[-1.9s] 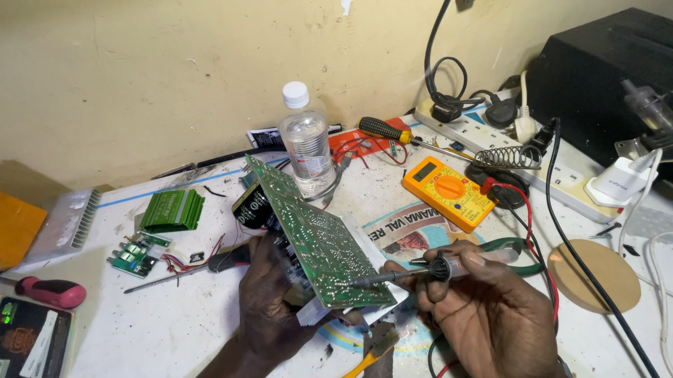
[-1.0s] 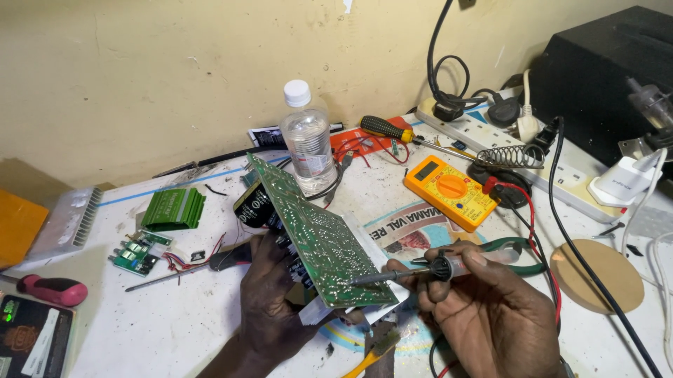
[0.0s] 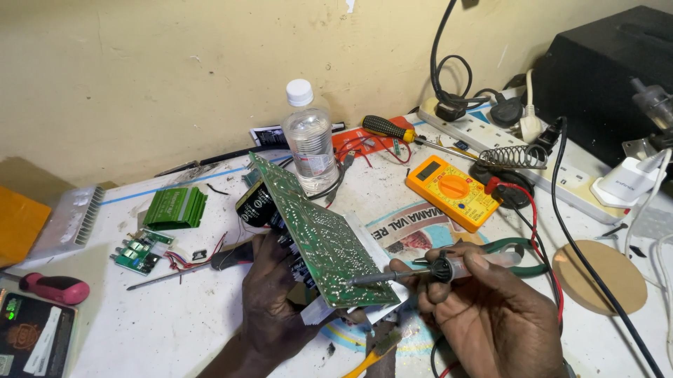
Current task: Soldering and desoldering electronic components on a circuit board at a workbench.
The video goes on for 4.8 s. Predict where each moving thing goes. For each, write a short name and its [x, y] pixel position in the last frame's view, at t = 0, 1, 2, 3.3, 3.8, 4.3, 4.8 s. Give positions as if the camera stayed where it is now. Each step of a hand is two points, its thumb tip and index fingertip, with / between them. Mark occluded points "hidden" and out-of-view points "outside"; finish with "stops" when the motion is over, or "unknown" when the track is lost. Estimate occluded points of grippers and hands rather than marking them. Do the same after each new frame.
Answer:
large green circuit board: [323, 240] [323, 241] [321, 243] [309, 256] [309, 256] [311, 255] [314, 252]
left hand: [353, 299]/[328, 259] [354, 298]/[329, 258] [350, 307]/[323, 265] [303, 296]/[303, 278] [301, 290]/[305, 270] [309, 296]/[309, 280] [324, 296]/[312, 274]
right hand: [470, 257]/[457, 252] [469, 259]/[451, 250] [472, 258]/[464, 253] [468, 266]/[430, 258] [469, 269]/[431, 262] [470, 267]/[431, 259] [471, 263]/[437, 255]

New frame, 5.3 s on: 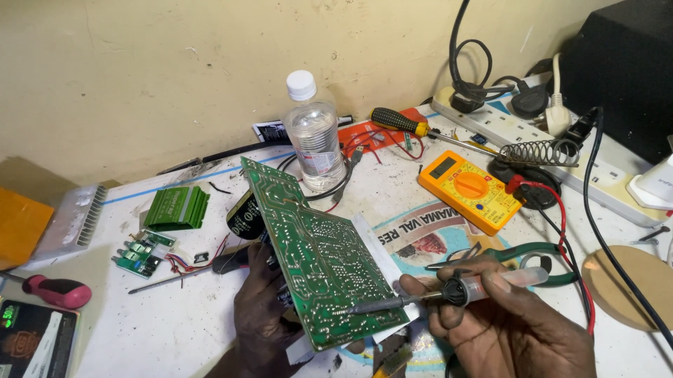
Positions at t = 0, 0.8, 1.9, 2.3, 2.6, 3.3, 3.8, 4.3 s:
left hand: [322, 312]/[319, 284] [325, 314]/[319, 286] [335, 300]/[327, 274] [320, 315]/[313, 287] [331, 316]/[316, 269] [320, 294]/[323, 274] [328, 311]/[319, 280] [327, 292]/[323, 266]

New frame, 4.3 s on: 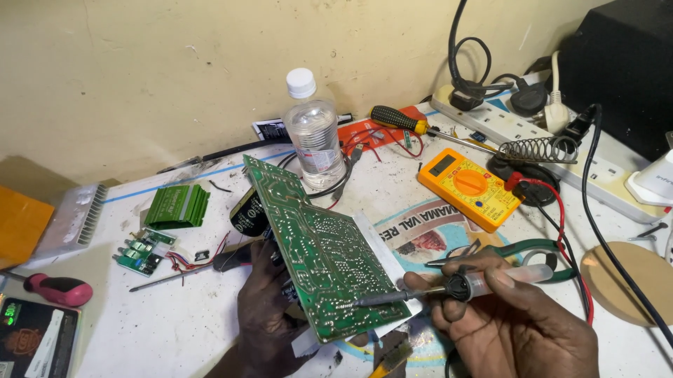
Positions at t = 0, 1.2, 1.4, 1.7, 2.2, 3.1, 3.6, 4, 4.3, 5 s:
soldering iron with clear handle: [457, 287] [467, 298] [476, 281] [480, 274] [465, 277] [464, 275] [466, 276] [461, 277] stops
left hand: [329, 289]/[324, 263] [348, 306]/[328, 269] [343, 329]/[329, 275] [340, 322]/[326, 278] [340, 318]/[326, 279] [344, 317]/[330, 280] [344, 323]/[329, 278] [347, 315]/[335, 279] [343, 315]/[329, 278] [346, 318]/[329, 276]
right hand: [495, 270]/[454, 262] [535, 312]/[484, 283] [538, 270]/[486, 248] [526, 274]/[514, 248] [504, 276]/[497, 253] [500, 276]/[503, 263] [502, 278]/[506, 257] [501, 275]/[498, 256] [498, 273]/[493, 265] [499, 269]/[493, 259]

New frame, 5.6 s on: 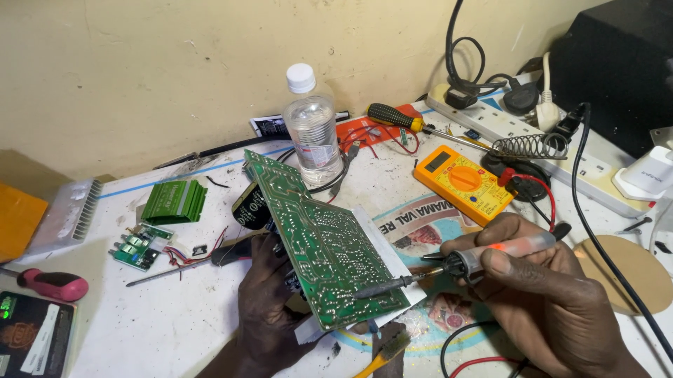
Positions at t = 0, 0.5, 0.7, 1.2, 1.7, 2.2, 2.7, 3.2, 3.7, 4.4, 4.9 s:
left hand: [341, 312]/[325, 269] [343, 306]/[329, 268] [340, 304]/[340, 276] [362, 320]/[335, 269] [360, 316]/[333, 269] [348, 310]/[326, 259] [345, 307]/[326, 266] [359, 308]/[336, 267] [363, 320]/[335, 268] [349, 309]/[326, 267] [347, 308]/[327, 262]
right hand: [493, 256]/[488, 253] [493, 255]/[486, 246] [487, 261]/[479, 251] [485, 255]/[482, 252] [488, 252]/[485, 248] [486, 248]/[481, 244] [480, 246]/[486, 262] [482, 249]/[472, 243] [479, 247]/[472, 261] [480, 248]/[489, 271] [481, 246]/[495, 266]

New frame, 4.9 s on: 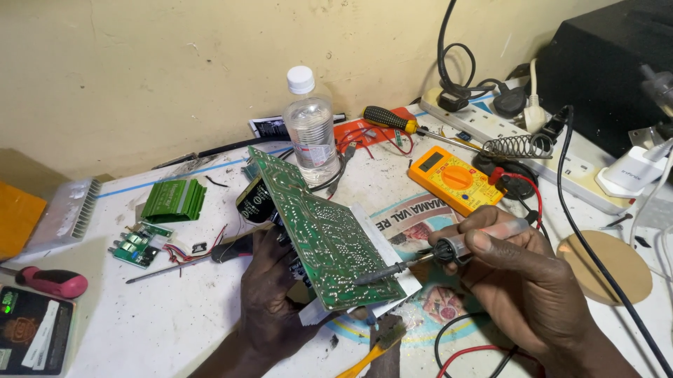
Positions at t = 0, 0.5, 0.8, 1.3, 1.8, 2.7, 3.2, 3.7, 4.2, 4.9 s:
left hand: [346, 298]/[327, 255] [348, 297]/[330, 252] [361, 305]/[335, 259] [363, 310]/[332, 261] [363, 307]/[333, 260] [347, 300]/[327, 256] [359, 304]/[334, 258] [362, 308]/[329, 260] [354, 296]/[335, 258] [346, 300]/[326, 255]
right hand: [472, 237]/[485, 256] [481, 234]/[472, 230] [476, 239]/[469, 241] [472, 240]/[468, 245] [477, 237]/[474, 237] [486, 238]/[480, 235] [477, 247]/[475, 245] [479, 250]/[474, 245] [482, 245]/[477, 243] [482, 241]/[477, 241]

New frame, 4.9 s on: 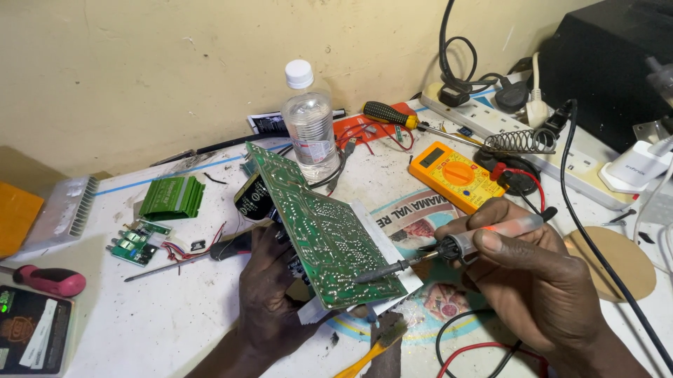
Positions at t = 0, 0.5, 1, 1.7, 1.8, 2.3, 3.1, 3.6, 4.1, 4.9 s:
left hand: [346, 298]/[326, 253] [359, 300]/[338, 259] [361, 304]/[329, 259] [358, 301]/[334, 258] [356, 301]/[331, 261] [343, 298]/[326, 254] [358, 302]/[329, 257] [354, 300]/[332, 257] [355, 295]/[335, 256] [344, 296]/[326, 251]
right hand: [486, 237]/[480, 238] [484, 241]/[482, 240] [479, 243]/[476, 240] [479, 243]/[478, 241] [479, 240]/[480, 241] [480, 240]/[471, 234] [483, 253]/[482, 232] [484, 254]/[484, 232] [485, 251]/[487, 241] [484, 244]/[483, 235]

